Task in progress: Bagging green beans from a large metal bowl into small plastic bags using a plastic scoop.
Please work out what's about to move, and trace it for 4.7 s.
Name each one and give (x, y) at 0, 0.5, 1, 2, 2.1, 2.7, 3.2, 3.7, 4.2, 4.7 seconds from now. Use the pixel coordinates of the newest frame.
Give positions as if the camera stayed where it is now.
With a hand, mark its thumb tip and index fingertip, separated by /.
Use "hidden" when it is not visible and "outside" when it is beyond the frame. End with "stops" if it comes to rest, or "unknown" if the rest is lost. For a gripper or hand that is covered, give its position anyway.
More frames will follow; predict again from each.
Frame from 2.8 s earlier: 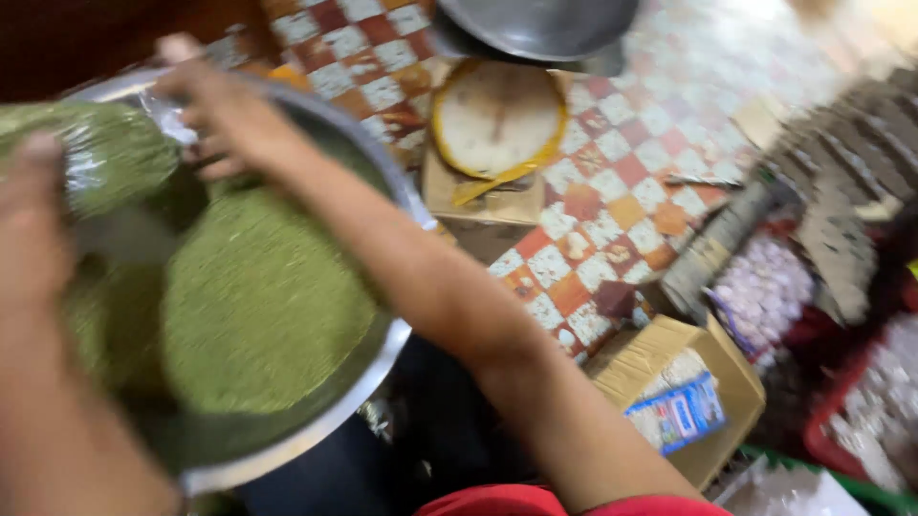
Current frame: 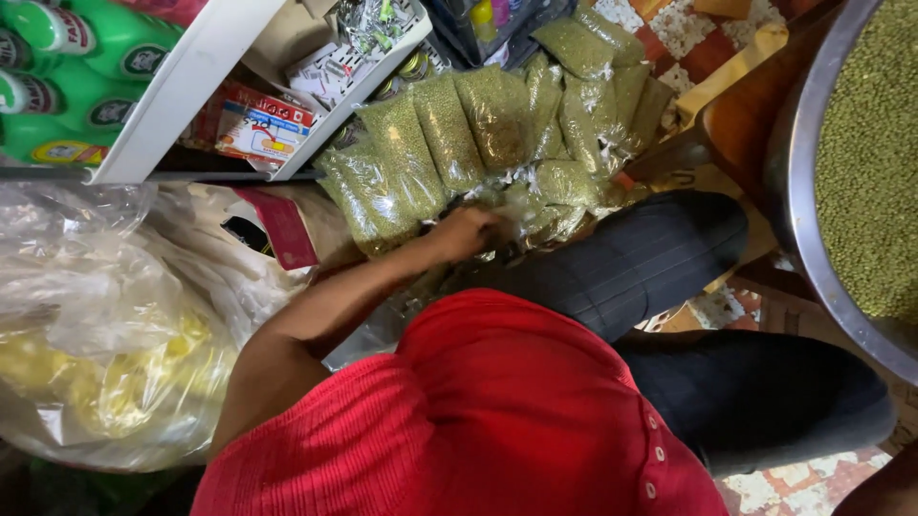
left hand: (492, 238)/(506, 231) (493, 227)/(493, 229) (484, 197)/(487, 206) (873, 157)/outside (866, 175)/outside outside (814, 92)/(819, 54) (893, 111)/(866, 78) outside (846, 242)/(853, 243)

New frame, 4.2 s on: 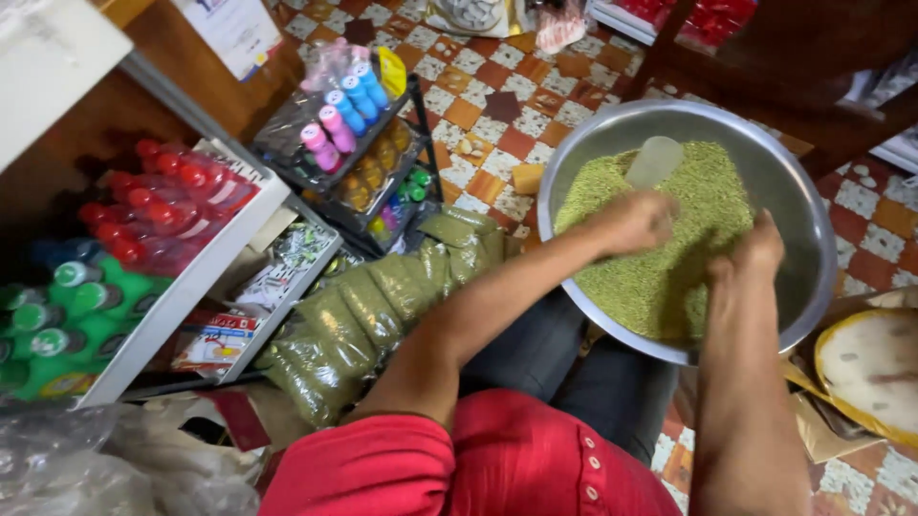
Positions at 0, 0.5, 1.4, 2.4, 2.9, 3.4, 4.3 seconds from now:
empty clear plastic bag: hidden hidden hidden hidden hidden (794, 327) (848, 301)
left hand: (669, 237)/(682, 216) (651, 295)/(658, 295) (699, 141)/(725, 119) (711, 185)/(713, 181) (709, 191)/(715, 185) (709, 194)/(714, 190) (707, 203)/(710, 201)
right hand: (766, 211)/(755, 223) (720, 246)/(695, 247) (717, 166)/(707, 154) (872, 307)/(847, 290) (755, 338)/(772, 319) (763, 331)/(764, 324) (880, 303)/(841, 317)

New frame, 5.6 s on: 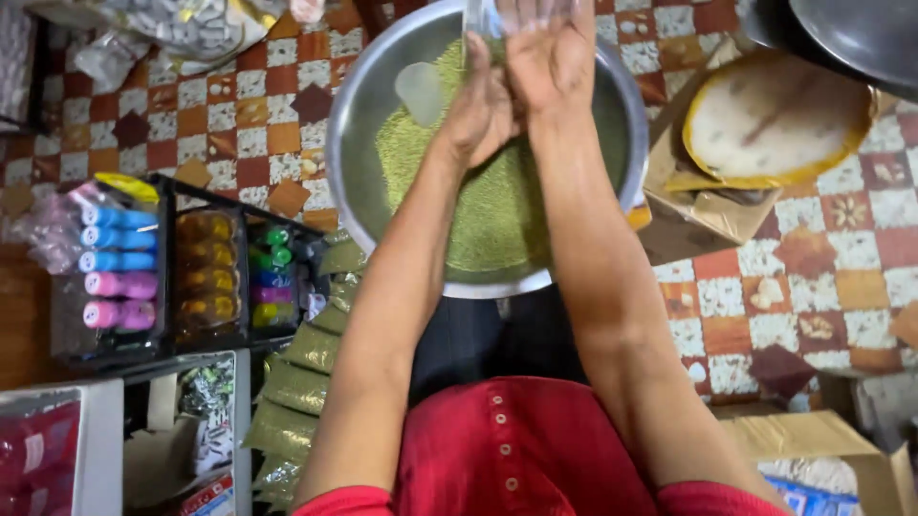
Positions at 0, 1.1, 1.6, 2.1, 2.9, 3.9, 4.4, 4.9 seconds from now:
empty clear plastic bag: (519, 14) (514, 21) (505, 14) (501, 9) (563, 19) (523, 51) (499, 84) (500, 115)
left hand: (470, 42)/(559, 39) (459, 37)/(473, 8) (422, 29)/outside (390, 26)/(393, 7) (453, 34)/(455, 17) (490, 58)/(498, 49) (460, 45)/(488, 23) (475, 41)/(487, 13)
right hand: outside outside outside outside outside (543, 1)/(542, 0) (511, 24)/(512, 12) (483, 40)/(507, 47)

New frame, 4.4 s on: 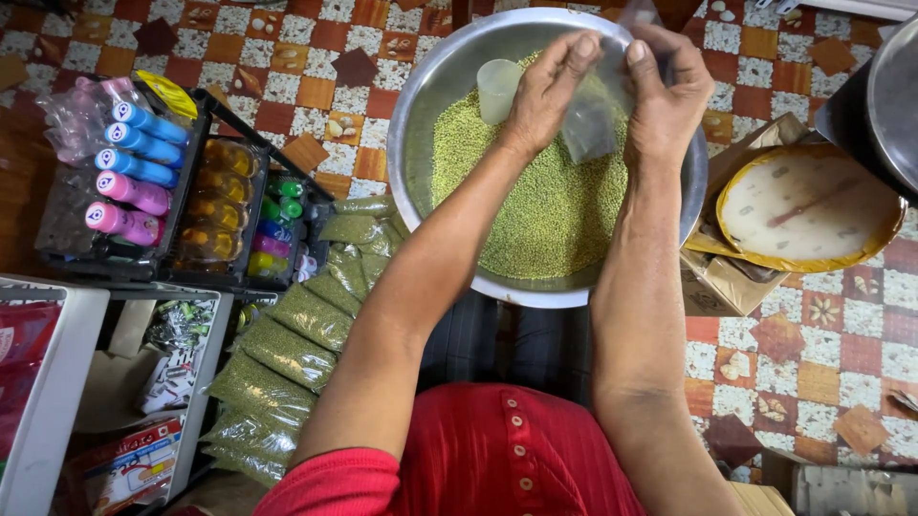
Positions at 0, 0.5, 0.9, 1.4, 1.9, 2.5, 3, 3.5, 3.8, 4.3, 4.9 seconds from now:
empty clear plastic bag: (600, 97) (590, 126) (607, 126) (591, 108) (591, 121) (592, 92) (595, 76) (625, 73) (594, 78) (607, 75) (617, 82)
left hand: (584, 49)/(603, 37) (595, 50)/(603, 28) (600, 57)/(605, 67) (590, 55)/(590, 75) (590, 56)/(592, 60) (582, 63)/(579, 63) (580, 55)/(582, 47) (620, 104)/(618, 65) (587, 73)/(583, 63) (580, 87)/(596, 34) (578, 83)/(598, 86)
right hand: (633, 45)/(638, 34) (604, 51)/(623, 65) (611, 52)/(640, 70) (596, 76)/(594, 79) (594, 69)/(598, 74) (616, 54)/(617, 63) (619, 68)/(607, 65) (668, 42)/(661, 53) (616, 47)/(614, 57) (629, 80)/(649, 51) (636, 94)/(647, 47)

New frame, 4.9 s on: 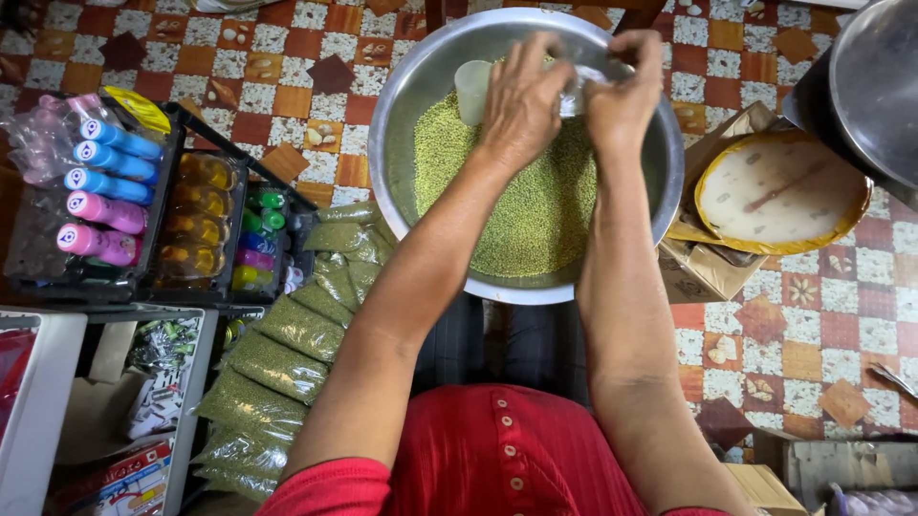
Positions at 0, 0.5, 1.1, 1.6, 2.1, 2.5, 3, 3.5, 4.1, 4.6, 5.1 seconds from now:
empty clear plastic bag: (585, 80) (560, 65) (567, 67) (573, 70) (575, 77) (575, 46) (574, 60) (586, 65) (577, 76) (570, 85) (580, 95)
translucent plastic scoop cup: (472, 90) (472, 90) (472, 90) (472, 90) (472, 90) (472, 90) (472, 90) (480, 85) (490, 80) (515, 84) (543, 88)
left hand: (548, 83)/(567, 85) (530, 74)/(559, 47) (569, 87)/(581, 68) (560, 124)/(574, 128) (579, 110)/(582, 114) (562, 92)/(572, 36) (545, 89)/(565, 86) (522, 57)/(530, 21) (511, 96)/(491, 49) (486, 66)/(504, 36) (562, 85)/(554, 57)
right hand: (605, 91)/(612, 45) (574, 82)/(560, 77) (587, 94)/(581, 61) (588, 99)/(582, 62) (579, 93)/(584, 77) (557, 90)/(559, 62) (566, 89)/(585, 51) (597, 80)/(608, 48) (594, 97)/(587, 64) (601, 93)/(596, 72) (620, 104)/(616, 103)

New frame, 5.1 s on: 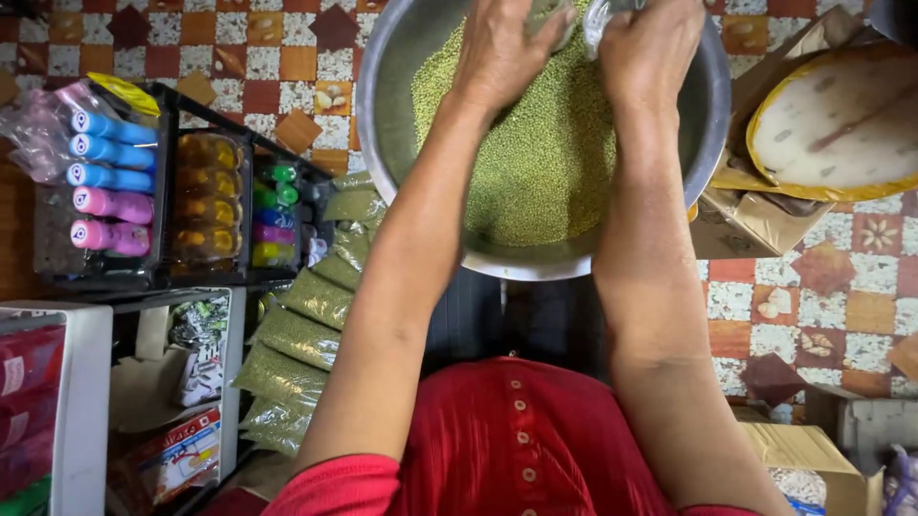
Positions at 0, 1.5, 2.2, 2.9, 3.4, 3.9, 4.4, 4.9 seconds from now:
empty clear plastic bag: (598, 24) (605, 17) (603, 3) (609, 1) (606, 4) outside (607, 2) (600, 6)
translucent plastic scoop cup: (551, 20) (520, 9) (512, 18) stops
left hand: (574, 13)/outside (527, 13)/outside (462, 137)/(476, 146) (572, 226)/(561, 223) (469, 148)/(486, 153) (571, 167)/(553, 170) (596, 164)/(573, 159) (532, 99)/(525, 95)
right hand: (649, 30)/(643, 29) (651, 20)/(656, 23) (640, 12)/outside (641, 14)/outside (642, 14)/outside (672, 9)/outside (648, 22)/outside (631, 22)/outside

